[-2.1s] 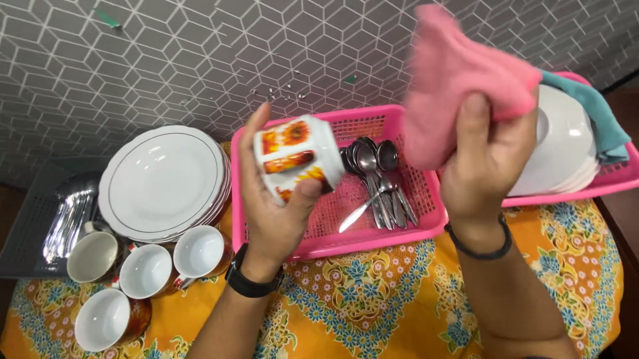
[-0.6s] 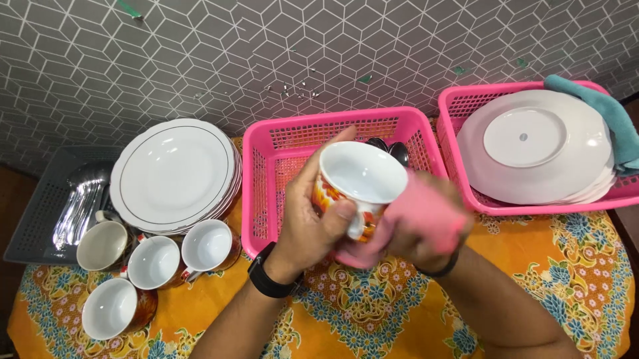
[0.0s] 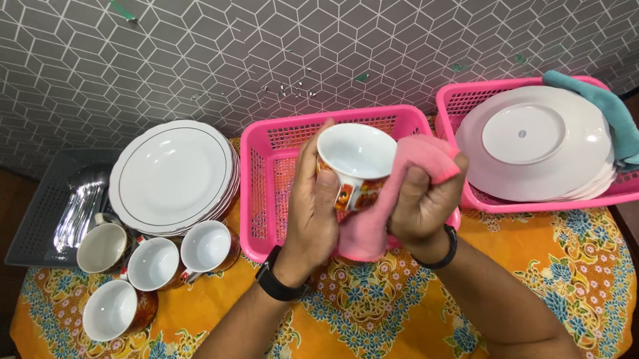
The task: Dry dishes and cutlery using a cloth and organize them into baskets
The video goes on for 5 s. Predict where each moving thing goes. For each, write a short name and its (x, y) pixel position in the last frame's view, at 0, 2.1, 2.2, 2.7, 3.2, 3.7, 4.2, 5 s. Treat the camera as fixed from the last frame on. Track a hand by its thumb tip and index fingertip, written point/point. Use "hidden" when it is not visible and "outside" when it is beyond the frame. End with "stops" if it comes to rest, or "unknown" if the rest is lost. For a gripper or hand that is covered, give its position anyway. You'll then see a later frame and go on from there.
white cup with orange flowers: (354, 168) (349, 204) (363, 210) (311, 169) (308, 162) (309, 165) (353, 170) (344, 166)
pink cloth: (394, 194) (402, 226) (424, 221) (372, 178) (333, 239) (357, 194) (426, 157) (411, 121)
left hand: (326, 184)/(332, 131) (364, 260)/(352, 152) (376, 266)/(361, 158) (353, 212)/(287, 126) (285, 162)/(312, 142) (294, 168)/(300, 132) (378, 188)/(344, 133) (364, 194)/(319, 113)
right hand: (424, 168)/(421, 156) (395, 151)/(385, 136) (379, 150)/(378, 131) (381, 131)/(371, 115) (329, 216)/(348, 217) (374, 176)/(379, 180) (458, 160)/(469, 157) (432, 127)/(435, 109)

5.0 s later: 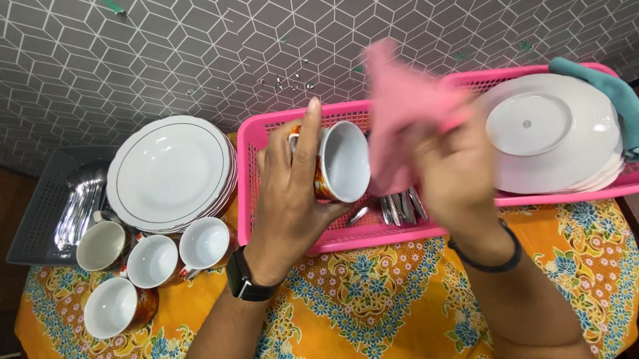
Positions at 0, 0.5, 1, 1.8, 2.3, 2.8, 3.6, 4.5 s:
white cup with orange flowers: (337, 163) (361, 170) (357, 183) (377, 176) (364, 176) (310, 159) (74, 228) (62, 265)
pink cloth: (404, 115) (369, 137) (380, 159) (395, 143) (381, 126) (352, 174) (309, 196) (310, 199)
left hand: (361, 191)/(308, 108) (372, 191)/(390, 185) (377, 224)/(349, 132) (379, 224)/(355, 150) (368, 216)/(372, 158) (318, 164)/(325, 132) (121, 236)/(41, 213) (87, 258)/(20, 272)
right hand: (426, 120)/(430, 101) (347, 170)/(351, 158) (363, 167)/(361, 138) (357, 171)/(356, 124) (369, 183)/(365, 178) (340, 178)/(334, 170) (312, 197)/(308, 191) (316, 201)/(311, 193)

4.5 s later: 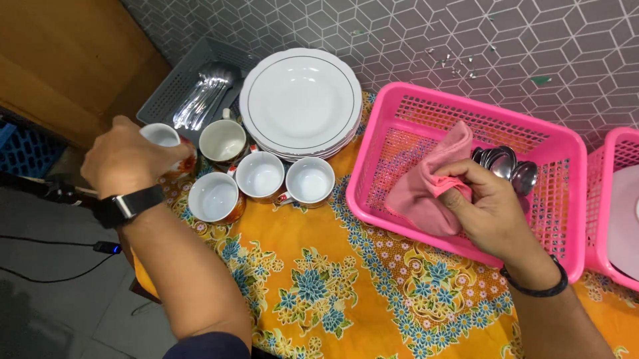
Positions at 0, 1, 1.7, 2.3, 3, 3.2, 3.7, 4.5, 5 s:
white cup with orange flowers: (166, 148) (182, 157) (185, 165) stops
pink cloth: (429, 184) (428, 186) (428, 187) (341, 124) (335, 126) (336, 126) (337, 119) (347, 121) (343, 111)
gray cutlery basket: (200, 92) (200, 92) (200, 92) (201, 75) (192, 72) (190, 69) (180, 58) (175, 55) (327, 111)
left hand: (189, 150)/(132, 138) (197, 142)/(161, 140) (165, 88)/(145, 90) (165, 113)/(150, 108) (154, 117)/(149, 107) (156, 113)/(150, 107) (158, 91)/(140, 88) (176, 81)/(177, 86) (169, 65)/(162, 62)
right hand: (438, 189)/(433, 179) (432, 195)/(429, 185) (433, 204)/(424, 194) (350, 141)/(350, 135) (343, 142)/(339, 135) (343, 143)/(340, 136) (342, 136)/(341, 134) (348, 136)/(347, 127) (350, 131)/(341, 114)

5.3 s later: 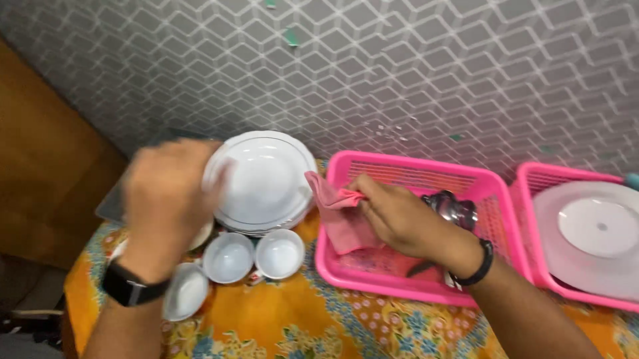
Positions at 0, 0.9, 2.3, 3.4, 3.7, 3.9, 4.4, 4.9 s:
pink cloth: (341, 214) (479, 248) (555, 222) (419, 266) (423, 290) (428, 294) (436, 302) (387, 250)
bunch of steel spoons: (451, 214) (451, 214) (481, 255) (490, 257) (485, 258) (475, 250) (406, 243) (434, 253)
left hand: (226, 166)/(217, 150) (451, 286)/(435, 278) (462, 262)/(444, 266) (418, 277)/(431, 261) (409, 300)/(405, 290) (416, 299)/(412, 286) (430, 304)/(423, 292) (381, 248)/(371, 256)
right hand: (357, 207)/(357, 204) (490, 235)/(482, 215) (570, 203)/(598, 224) (471, 258)/(465, 234) (458, 255)/(470, 234) (444, 257)/(454, 230) (405, 268)/(389, 238) (501, 236)/(500, 209)

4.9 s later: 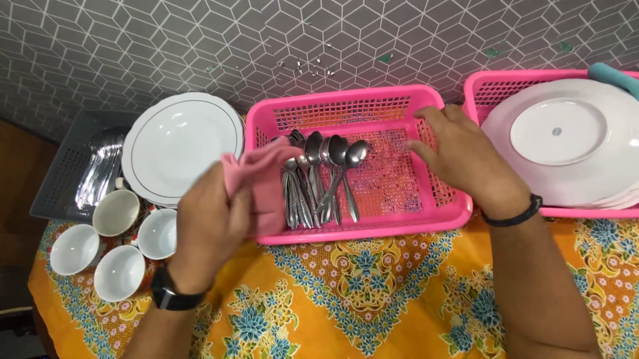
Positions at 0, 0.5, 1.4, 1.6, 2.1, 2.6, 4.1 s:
pink cloth: (260, 184) (275, 190) (269, 178) (273, 193) (293, 221) (289, 216) (339, 313)
pink plastic basket: (356, 165) (356, 165) (376, 157) (402, 159) (410, 167) (400, 164) (391, 178)
bunch of steel spoons: (316, 179) (304, 174) (333, 182) (333, 182) (333, 182) (333, 182) (321, 186)
left hand: (250, 184)/(243, 194) (270, 185)/(270, 174) (258, 163)/(261, 155) (271, 172)/(261, 152) (285, 198)/(286, 185) (279, 195)/(282, 179) (341, 199)/(338, 206)
right hand: (407, 150)/(410, 120) (303, 205)/(306, 184) (454, 118)/(454, 101) (480, 105)/(471, 81) (490, 114)/(483, 72) (483, 118)/(480, 82) (470, 131)/(466, 96)

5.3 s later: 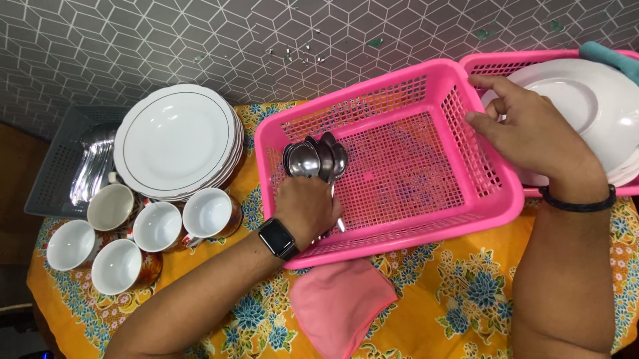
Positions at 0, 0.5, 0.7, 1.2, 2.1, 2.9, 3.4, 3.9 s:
pink plastic basket: (389, 165) (391, 165) (389, 166) (388, 165) (391, 165) (404, 168) (452, 156) (426, 156)
small handful of steel spoons: hidden hidden hidden hidden (263, 132) (243, 148) hidden hidden
left hand: (341, 201)/(314, 210) (339, 209)/(326, 198) (339, 215)/(330, 177) (326, 185)/(327, 177) (268, 167)/(267, 165) (239, 199)/(237, 150) (314, 212)/(318, 207) (309, 214)/(313, 208)
right hand: (472, 116)/(469, 78) (473, 117)/(470, 77) (472, 119)/(468, 79) (471, 121)/(469, 81) (472, 121)/(472, 81) (488, 110)/(488, 107) (558, 91)/(564, 74) (536, 79)/(535, 72)

